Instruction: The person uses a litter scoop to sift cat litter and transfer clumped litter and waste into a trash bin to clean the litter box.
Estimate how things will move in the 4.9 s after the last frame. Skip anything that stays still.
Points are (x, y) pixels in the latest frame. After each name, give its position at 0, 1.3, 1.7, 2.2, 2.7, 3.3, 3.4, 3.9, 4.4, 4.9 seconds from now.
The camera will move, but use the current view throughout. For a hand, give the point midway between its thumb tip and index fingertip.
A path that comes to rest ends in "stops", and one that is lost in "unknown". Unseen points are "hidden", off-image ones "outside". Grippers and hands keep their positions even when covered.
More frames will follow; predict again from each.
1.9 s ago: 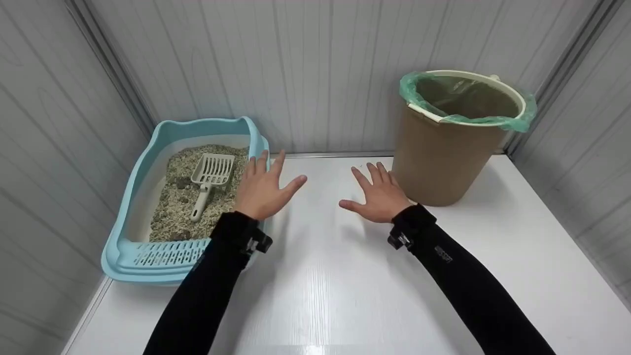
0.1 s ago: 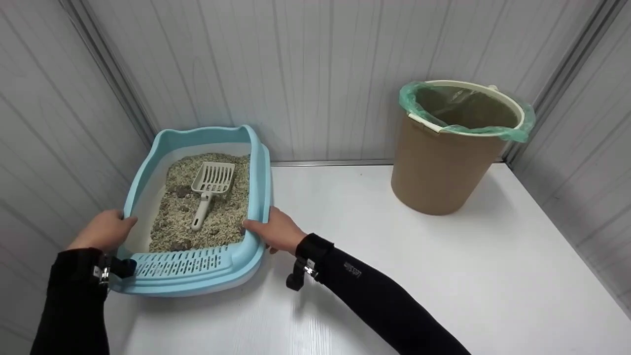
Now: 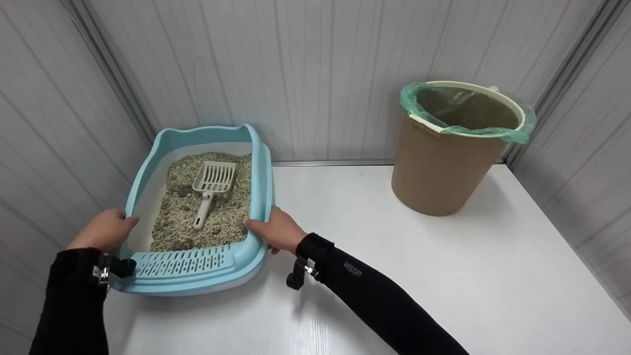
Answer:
light blue litter box: (196, 209) (271, 209) stops
white slotted litter scoop: (212, 184) (212, 184) (212, 184) (212, 184) (212, 184) (212, 184) (212, 184) (212, 184) (260, 181) (263, 181)
left hand: (130, 221) (205, 210) stops
right hand: (249, 219) (327, 211) (328, 211) (327, 212) (329, 214) (330, 211) (329, 206) (280, 201) (261, 212) (267, 214)

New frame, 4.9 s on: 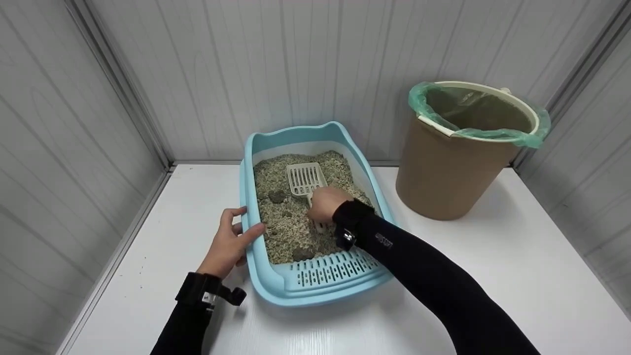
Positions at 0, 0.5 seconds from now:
right hand: (312, 218) (319, 198)

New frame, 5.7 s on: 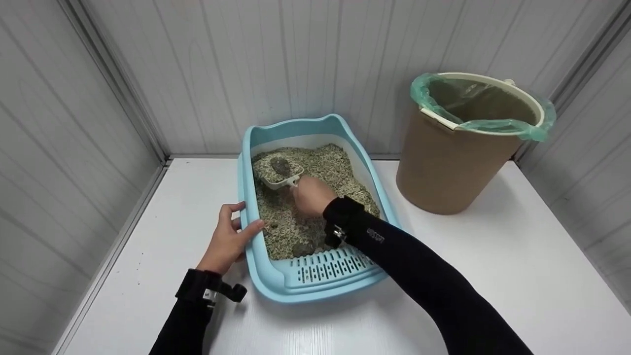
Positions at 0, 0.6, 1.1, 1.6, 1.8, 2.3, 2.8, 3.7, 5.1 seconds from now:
white slotted litter scoop: (282, 175) (301, 169) (307, 169) (309, 167) stops
dark litter clump: (281, 166) (298, 162) (306, 164) (309, 162) stops
right hand: (293, 193) (313, 190) (318, 186) (322, 182) (323, 182) (322, 183) (323, 182) (326, 179) (328, 179)

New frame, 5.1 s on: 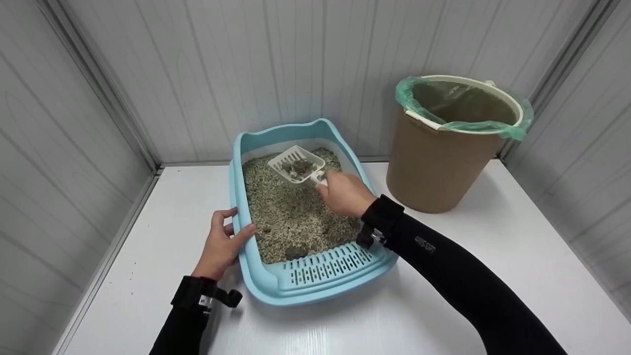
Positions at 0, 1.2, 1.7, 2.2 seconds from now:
white slotted litter scoop: (302, 168) (311, 159) (306, 163) (319, 150)
dark litter clump: (302, 167) (312, 155) (305, 161) (316, 149)
right hand: (319, 182) (327, 178) (326, 178) (336, 166)

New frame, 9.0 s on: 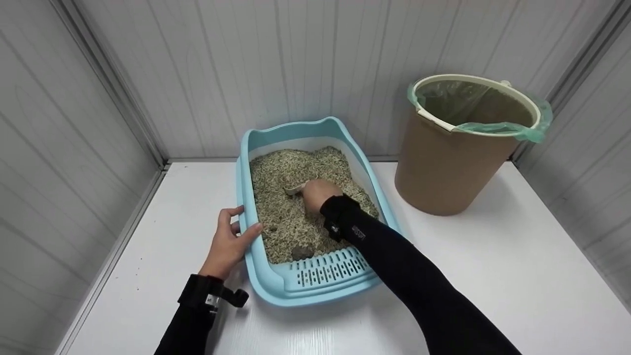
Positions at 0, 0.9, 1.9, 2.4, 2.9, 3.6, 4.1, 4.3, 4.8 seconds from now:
white slotted litter scoop: (295, 185) (294, 176) (297, 166) (302, 165) (310, 159) (308, 164) (317, 160) stops
right hand: (307, 205) (304, 195) (303, 185) (315, 183) (322, 180) (323, 180) (329, 178) stops

